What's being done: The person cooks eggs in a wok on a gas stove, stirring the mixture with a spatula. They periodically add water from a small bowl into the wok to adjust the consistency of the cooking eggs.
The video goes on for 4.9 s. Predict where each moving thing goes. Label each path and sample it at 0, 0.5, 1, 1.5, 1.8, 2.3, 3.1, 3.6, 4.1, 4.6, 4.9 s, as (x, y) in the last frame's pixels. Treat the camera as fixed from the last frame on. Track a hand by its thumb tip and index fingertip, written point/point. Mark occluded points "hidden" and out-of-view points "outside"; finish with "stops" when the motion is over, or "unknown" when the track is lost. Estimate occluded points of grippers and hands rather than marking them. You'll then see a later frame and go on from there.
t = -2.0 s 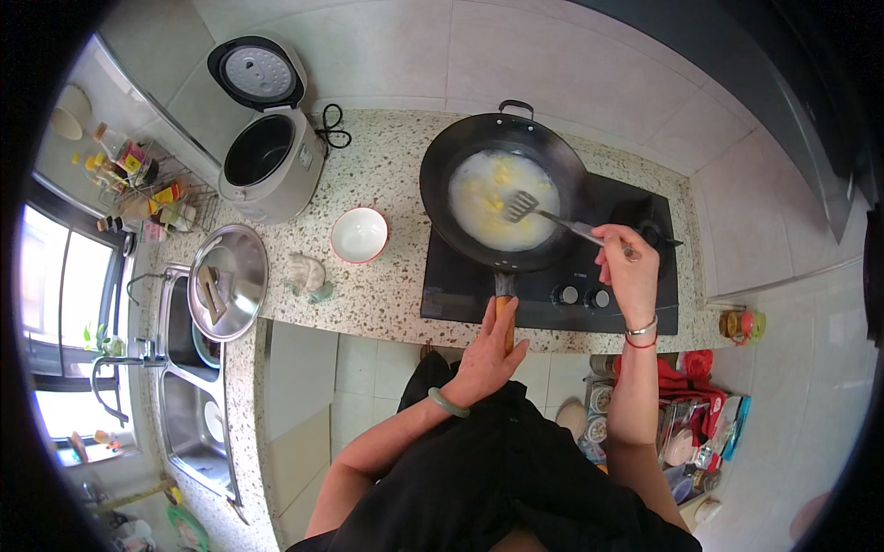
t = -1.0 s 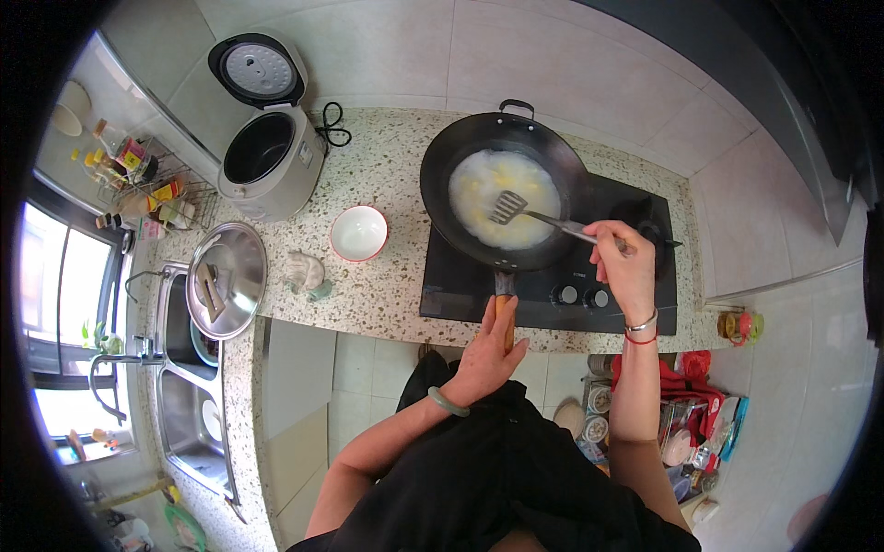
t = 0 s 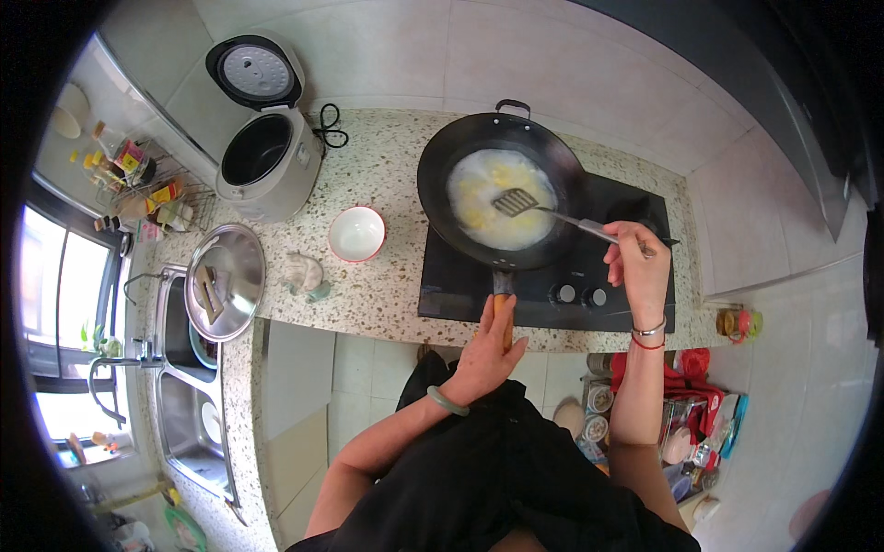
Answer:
slotted metal spatula: (568, 219) (562, 197) (554, 196) (557, 203) (578, 214) (601, 248) (553, 231) (549, 219) (604, 221) (567, 210) (549, 209)
right hand: (623, 225)/(607, 230) (609, 196)/(593, 201) (595, 195)/(582, 201) (599, 220)/(586, 221) (624, 228)/(610, 230) (655, 246)/(640, 256) (592, 239)/(578, 244) (586, 233)/(574, 232) (631, 241)/(624, 238) (592, 232)/(584, 230) (577, 229)/(568, 227)

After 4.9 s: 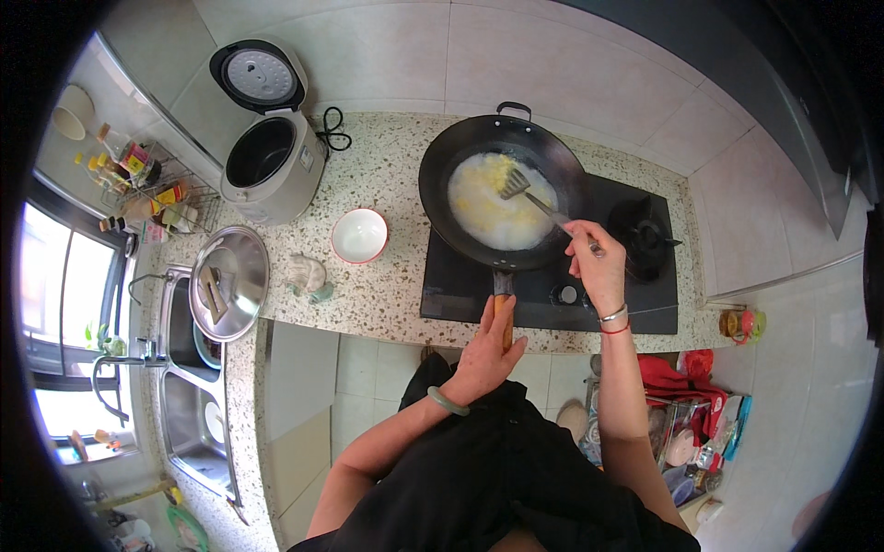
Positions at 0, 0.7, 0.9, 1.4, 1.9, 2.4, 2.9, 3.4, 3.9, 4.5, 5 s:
slotted metal spatula: (547, 210) (560, 221) (550, 216) (538, 217) (534, 214) (534, 208) (536, 207) (534, 200) (535, 197) (545, 188) (542, 189)
right hand: (576, 230)/(566, 228) (597, 238)/(586, 238) (599, 235)/(585, 236) (573, 236)/(565, 234) (570, 237)/(564, 236) (570, 229)/(565, 229) (574, 219)/(566, 220) (577, 211)/(566, 212) (586, 200)/(573, 204) (590, 192)/(577, 198) (584, 189)/(571, 197)

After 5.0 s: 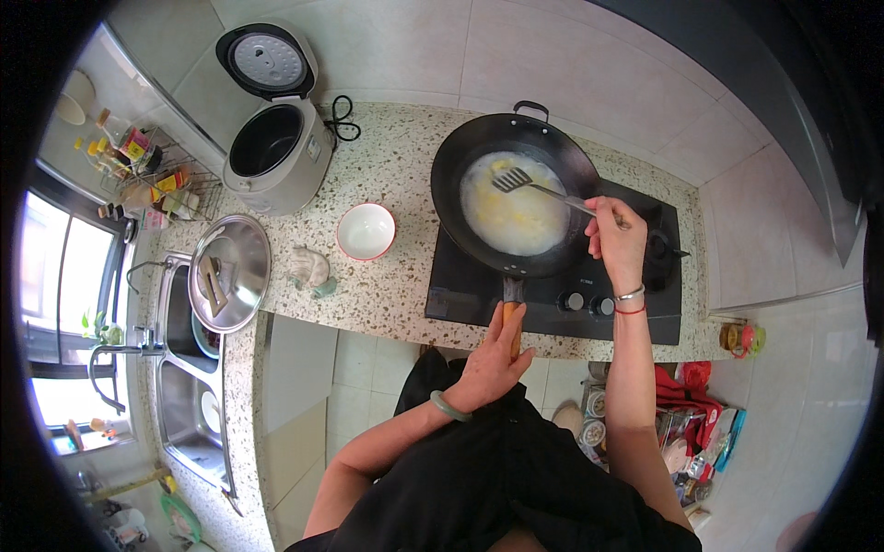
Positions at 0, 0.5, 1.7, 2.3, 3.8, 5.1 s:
slotted metal spatula: (558, 196) (573, 215) (552, 247) (572, 241) (579, 261) (602, 289)
left hand: (532, 353)/(520, 304) (530, 350)/(519, 304) (529, 349)/(519, 304) (530, 349)/(519, 304) (529, 347)/(520, 303) (625, 341)/(623, 348)
right hand: (601, 200)/(587, 206) (615, 235)/(603, 235) (585, 251)/(572, 257) (615, 259)/(602, 256) (586, 329)/(585, 316) (624, 375)/(620, 369)

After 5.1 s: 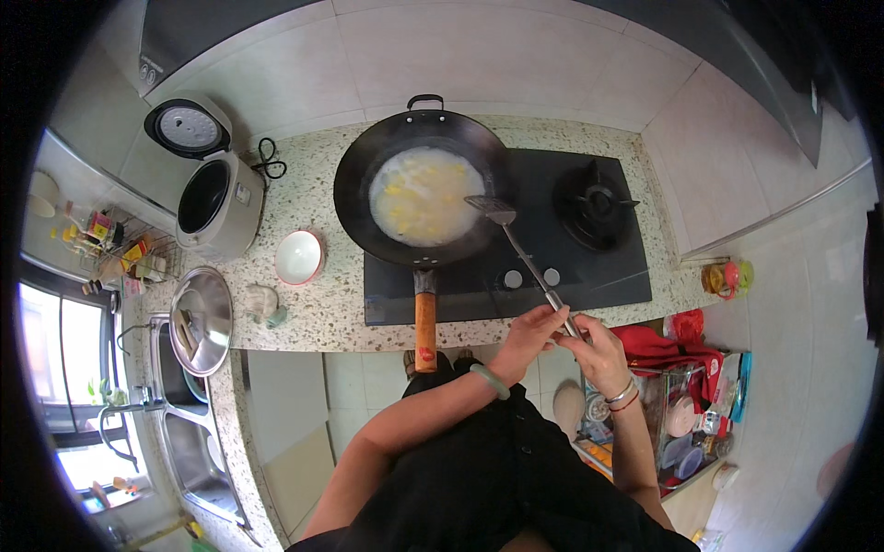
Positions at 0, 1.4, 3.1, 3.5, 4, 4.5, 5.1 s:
slotted metal spatula: (526, 259) (539, 232) stops
small white bowl with red rim: (300, 257) (300, 257) (174, 304) (159, 364) (153, 359) stops
left hand: (565, 309)/(568, 317) (550, 272)/(551, 255) (169, 328)/(166, 318) (160, 383)/(157, 378) (156, 372)/(158, 371) stops
right hand: (575, 346)/(566, 341) (587, 261)/(590, 247) (188, 286)/(189, 281) (157, 342)/(162, 342) (161, 322)/(164, 315) (168, 317)/(167, 313) (163, 314)/(161, 315)

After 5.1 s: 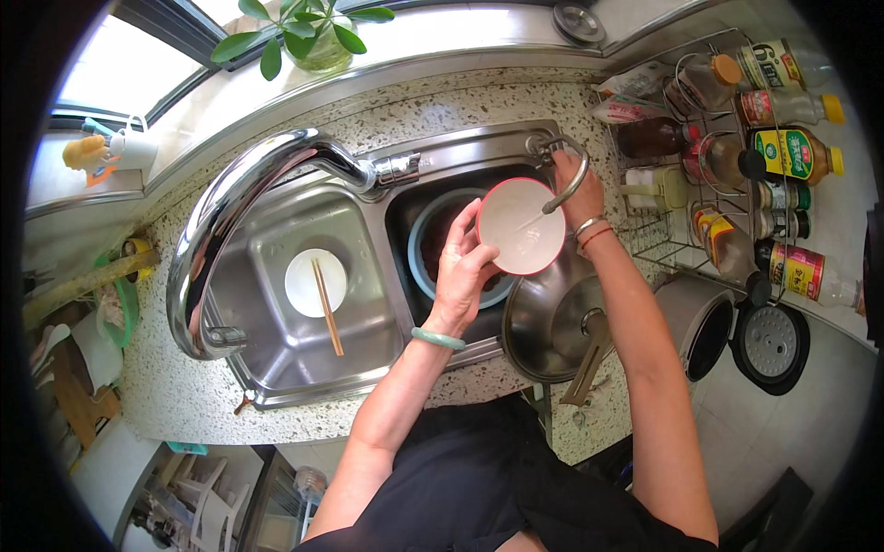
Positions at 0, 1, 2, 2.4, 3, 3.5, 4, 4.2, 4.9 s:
small white bowl with red rim: (521, 226) (520, 232) (639, 412) (648, 490) (653, 503) (660, 489) stops
left hand: (498, 249)/(483, 202) (494, 255)/(481, 209) (612, 417)/(617, 376) (637, 485)/(643, 461) (654, 501)/(659, 473) (663, 491)/(671, 464) (660, 493)/(674, 468) stops
right hand: (559, 166)/(558, 162) (550, 167)/(554, 164) (654, 407)/(638, 386) (642, 496)/(640, 479) (634, 512)/(634, 499) (640, 490)/(642, 481) (641, 486)/(644, 479) (641, 486)/(643, 479) (640, 495)/(642, 486)

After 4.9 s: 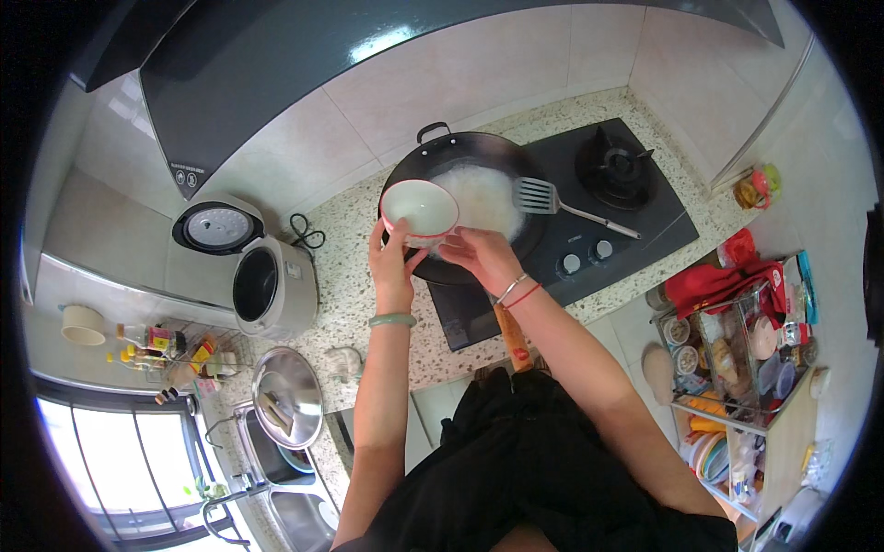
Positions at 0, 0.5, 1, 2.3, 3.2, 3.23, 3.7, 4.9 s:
slotted metal spatula: (577, 213) (577, 211) (575, 212) (544, 219) (521, 244) (523, 245) (498, 239) (495, 210)
small white bowl with red rim: (418, 213) (413, 230) (388, 277) (407, 319) (399, 322) stops
left hand: (406, 222)/(394, 216) (404, 261)/(409, 241) (389, 310)/(384, 294) (405, 336)/(399, 327) (524, 306)/(530, 304) stops
right hand: (464, 226)/(451, 230) (587, 223)/(587, 213) (613, 237)/(614, 221) (603, 266)/(590, 232) (564, 230)/(559, 242) (561, 228)/(557, 241) (525, 224)/(522, 237) (536, 194)/(524, 203)

